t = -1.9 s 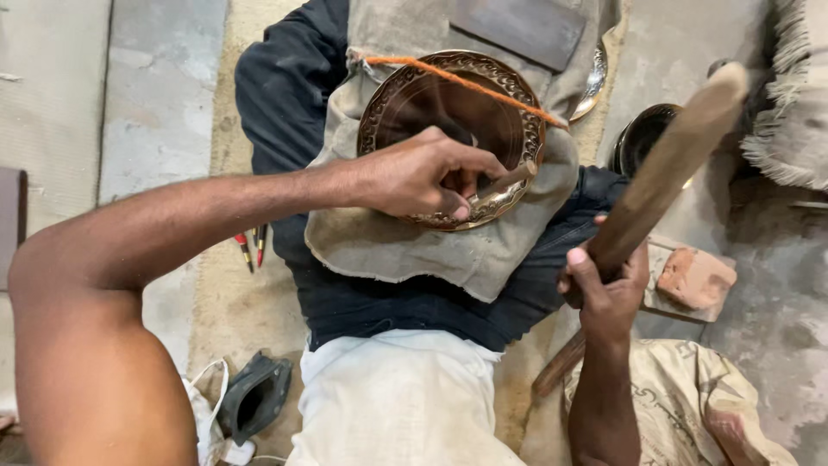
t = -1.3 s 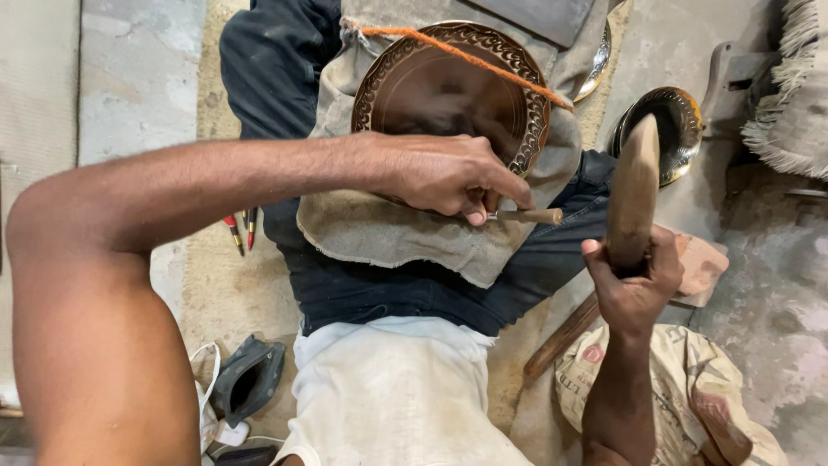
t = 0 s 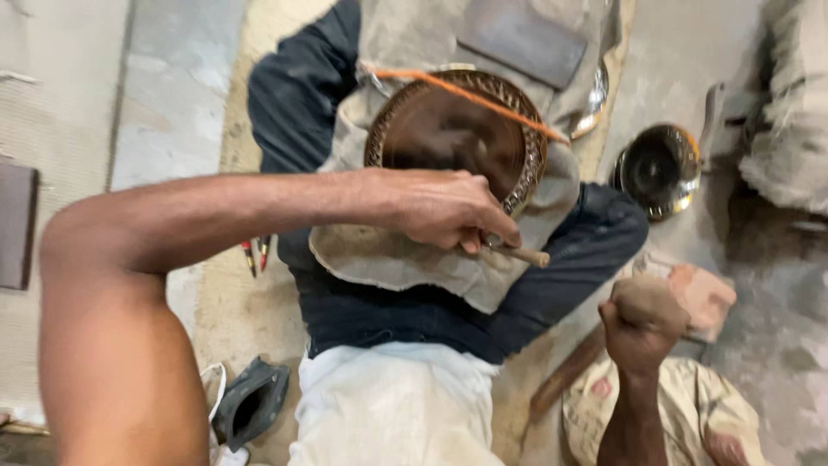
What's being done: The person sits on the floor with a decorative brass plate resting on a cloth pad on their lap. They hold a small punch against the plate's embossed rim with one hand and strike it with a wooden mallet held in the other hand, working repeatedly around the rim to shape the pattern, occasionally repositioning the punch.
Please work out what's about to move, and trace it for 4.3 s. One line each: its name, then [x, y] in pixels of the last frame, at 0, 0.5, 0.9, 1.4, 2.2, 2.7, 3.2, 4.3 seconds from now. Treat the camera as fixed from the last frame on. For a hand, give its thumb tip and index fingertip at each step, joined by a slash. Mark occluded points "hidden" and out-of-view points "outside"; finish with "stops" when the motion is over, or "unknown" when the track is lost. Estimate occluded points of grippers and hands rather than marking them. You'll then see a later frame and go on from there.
wooden mallet stick: [647, 306] [575, 263] [533, 231] [492, 235] [488, 278] [502, 310] [493, 306] [470, 278]
small engraving punch: [516, 252] [477, 228] [432, 223] [430, 222] [426, 253] [428, 265] [429, 266] [425, 253]
left hand: [474, 250]/[512, 242] [446, 229]/[473, 221] [409, 228]/[432, 217] [408, 231]/[429, 213] [403, 251]/[427, 244] [406, 261]/[428, 259] [405, 260]/[427, 258] [403, 255]/[424, 248]
right hand: [601, 289]/[619, 281] [541, 265]/[558, 251] [485, 256]/[498, 247] [494, 265]/[498, 252] [486, 282]/[499, 271] [464, 305]/[493, 290] [460, 314]/[476, 303] [462, 300]/[481, 281]

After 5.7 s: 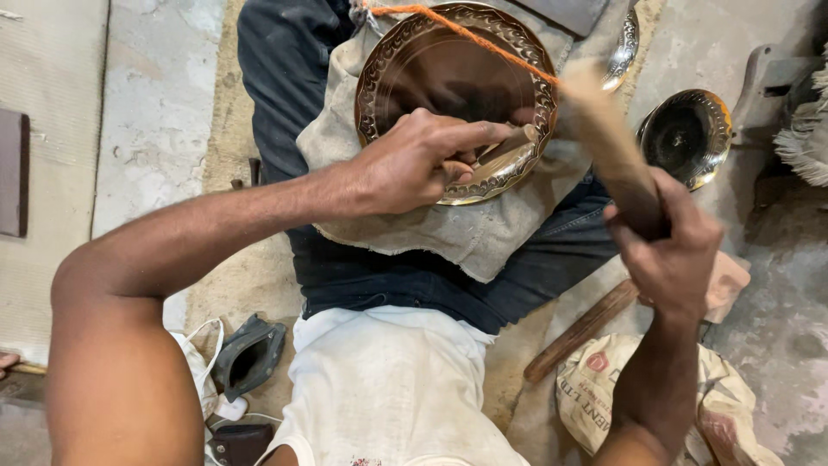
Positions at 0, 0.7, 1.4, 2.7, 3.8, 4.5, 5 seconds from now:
wooden mallet stick: [617, 153] [597, 144] [678, 155] [573, 174] [584, 191] [642, 204] [541, 208]
small engraving punch: [502, 148] [504, 145] [500, 142] [486, 151] [475, 164] stops
left hand: [471, 174]/[512, 129] [468, 160]/[519, 122] [457, 161]/[510, 123] [445, 163]/[509, 133] [441, 167]/[495, 145] [434, 169]/[493, 150] [426, 167]/[487, 154]
right hand: [612, 207]/[650, 175] [619, 191]/[648, 170] [608, 190]/[635, 157] [582, 219]/[621, 186] [557, 239]/[589, 206] [545, 254]/[579, 226] [518, 268]/[552, 243]

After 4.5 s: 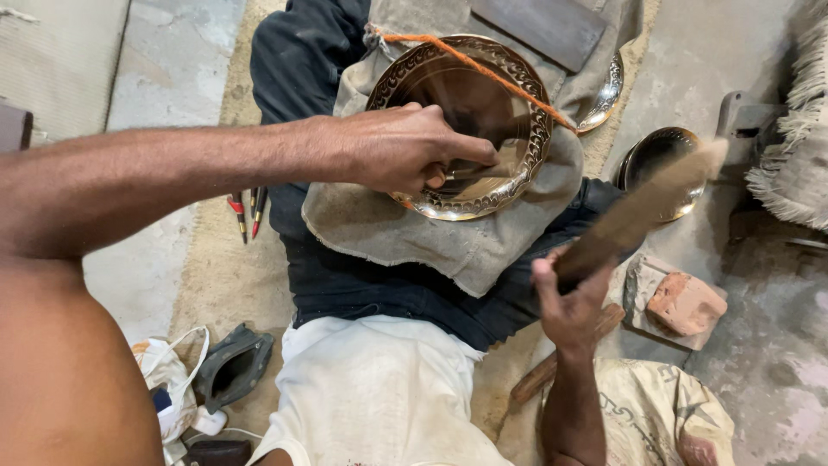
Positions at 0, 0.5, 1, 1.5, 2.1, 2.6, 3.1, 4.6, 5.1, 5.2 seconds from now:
wooden mallet stick: [630, 217] [536, 218] [585, 243] [527, 234] [516, 241] [551, 272] [494, 255] [678, 175] [670, 168] [596, 191]
small engraving punch: [476, 173] [475, 174] [471, 172] [475, 171] [470, 179] [457, 189] [447, 199] [510, 194] [514, 202] [512, 206]
left hand: [438, 174]/[494, 158] [431, 171]/[489, 162] [429, 169]/[492, 162] [429, 166]/[492, 161] [424, 172]/[488, 172] [421, 187]/[480, 187] [411, 195]/[470, 195] [492, 226]/[511, 182] [499, 239]/[515, 189] [499, 239]/[518, 190]
right hand: [538, 263]/[572, 237] [512, 275]/[545, 252] [504, 289]/[531, 268] [493, 295]/[523, 274] [486, 301]/[515, 285] [480, 311]/[508, 295] [474, 307]/[503, 292] [641, 218]/[673, 188] [655, 237]/[662, 205] [664, 234]/[671, 205]

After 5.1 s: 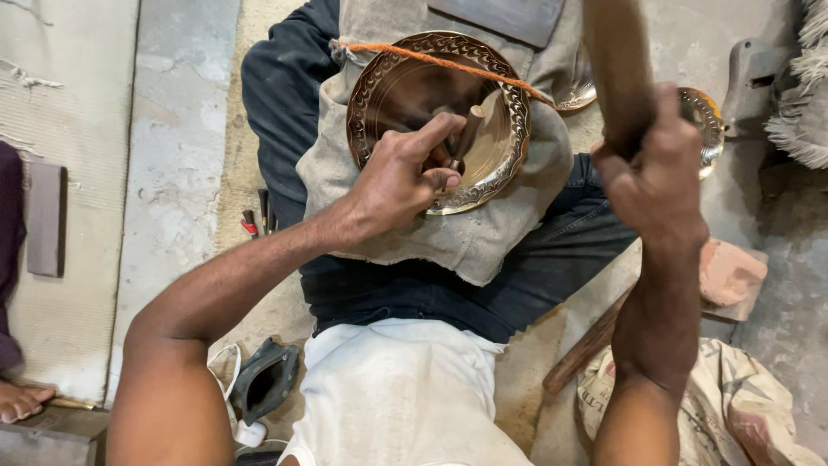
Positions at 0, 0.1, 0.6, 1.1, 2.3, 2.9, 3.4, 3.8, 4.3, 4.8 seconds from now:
wooden mallet stick: [621, 75] [554, 116] [632, 98] [563, 130] [660, 117] [643, 122] [557, 155] [556, 159] [582, 161] [653, 141]
small engraving punch: [467, 136] [466, 141] [475, 143] [476, 152] [484, 151] [482, 150] [471, 151] [470, 151] stops
left hand: [460, 178]/[464, 123] [461, 178]/[467, 122] [463, 182]/[472, 127] [466, 182]/[486, 129] [459, 180]/[493, 133] [447, 172]/[490, 132] [444, 172]/[484, 131] [440, 168]/[482, 130] [432, 165]/[483, 130] [430, 166]/[478, 133]
right hand: [621, 152]/[620, 115] [630, 147]/[630, 114] [636, 160]/[652, 122] [640, 158]/[648, 132] [623, 185]/[627, 161] [601, 192]/[627, 160] [589, 202]/[610, 162] [571, 205]/[603, 159] [568, 210]/[606, 181] [555, 218]/[592, 184]

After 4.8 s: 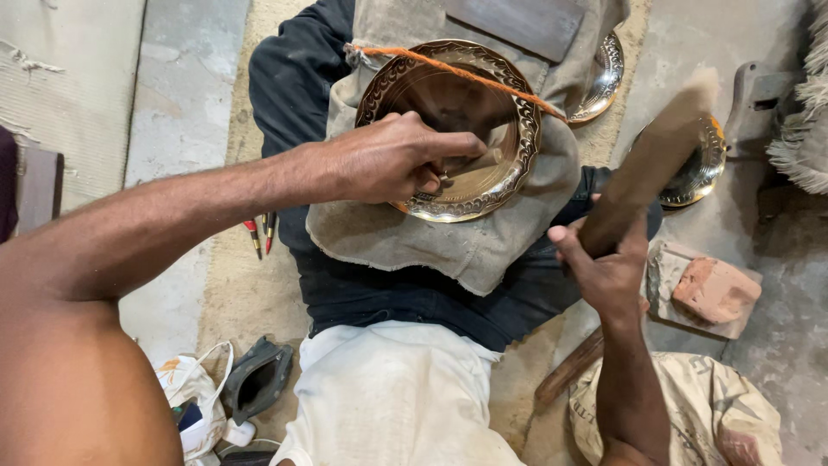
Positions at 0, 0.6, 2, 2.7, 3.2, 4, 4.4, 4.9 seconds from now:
wooden mallet stick: [646, 167] [603, 205] [529, 216] [526, 211] [569, 236] [514, 218] [584, 225] [507, 224]
small engraving punch: [471, 166] [465, 162] [461, 172] [453, 172] [452, 173] [447, 169] stops
left hand: [437, 180]/[484, 152] [427, 177]/[479, 152] [420, 181]/[473, 160] [414, 183]/[469, 158] [417, 180]/[471, 159] [409, 165]/[470, 158] [405, 170]/[466, 156] [403, 172]/[468, 155]
right hand: [551, 234]/[587, 203] [544, 243]/[584, 214] [527, 272]/[551, 249] [519, 268]/[546, 242] [525, 263]/[552, 246] [504, 279]/[529, 257] [497, 283]/[525, 260] [498, 286]/[524, 262]

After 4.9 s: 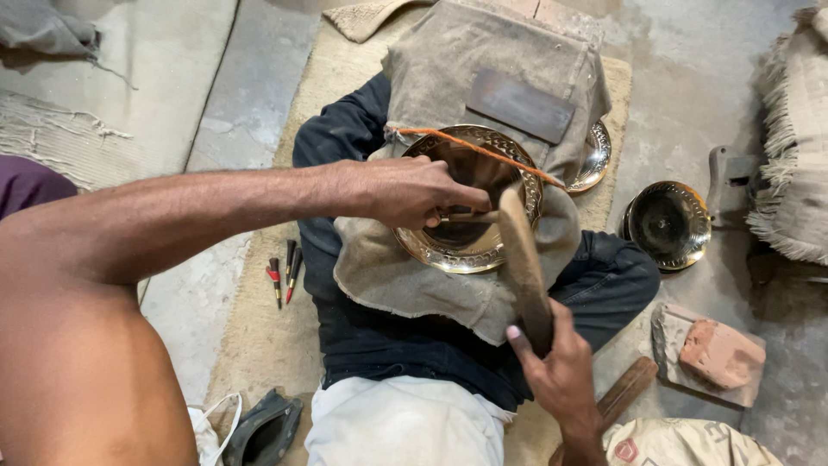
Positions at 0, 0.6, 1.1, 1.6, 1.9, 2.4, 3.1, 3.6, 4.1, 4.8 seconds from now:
wooden mallet stick: [524, 272] [560, 143] [594, 169] [611, 178] [563, 187] [569, 203] [626, 213] [597, 227] [564, 219] [644, 234]
small engraving punch: [470, 217] [459, 158] [489, 201] [491, 204] [493, 204] [496, 208] [494, 202] [495, 201] [492, 206] [495, 209]
left hand: [436, 222]/[492, 209] [436, 185]/[470, 144] [474, 232]/[490, 191] [473, 229]/[490, 192] [478, 234]/[493, 195] [477, 235]/[497, 196] [473, 226]/[503, 185] [467, 221]/[497, 189] stops
right hand: [518, 329]/[540, 308] [538, 208]/[564, 193] [575, 216]/[611, 186] [600, 223]/[615, 197] [622, 225]/[625, 195] [614, 242]/[625, 220] [603, 247]/[626, 219] [605, 262]/[619, 232] [594, 268]/[606, 240] [584, 275]/[619, 237]

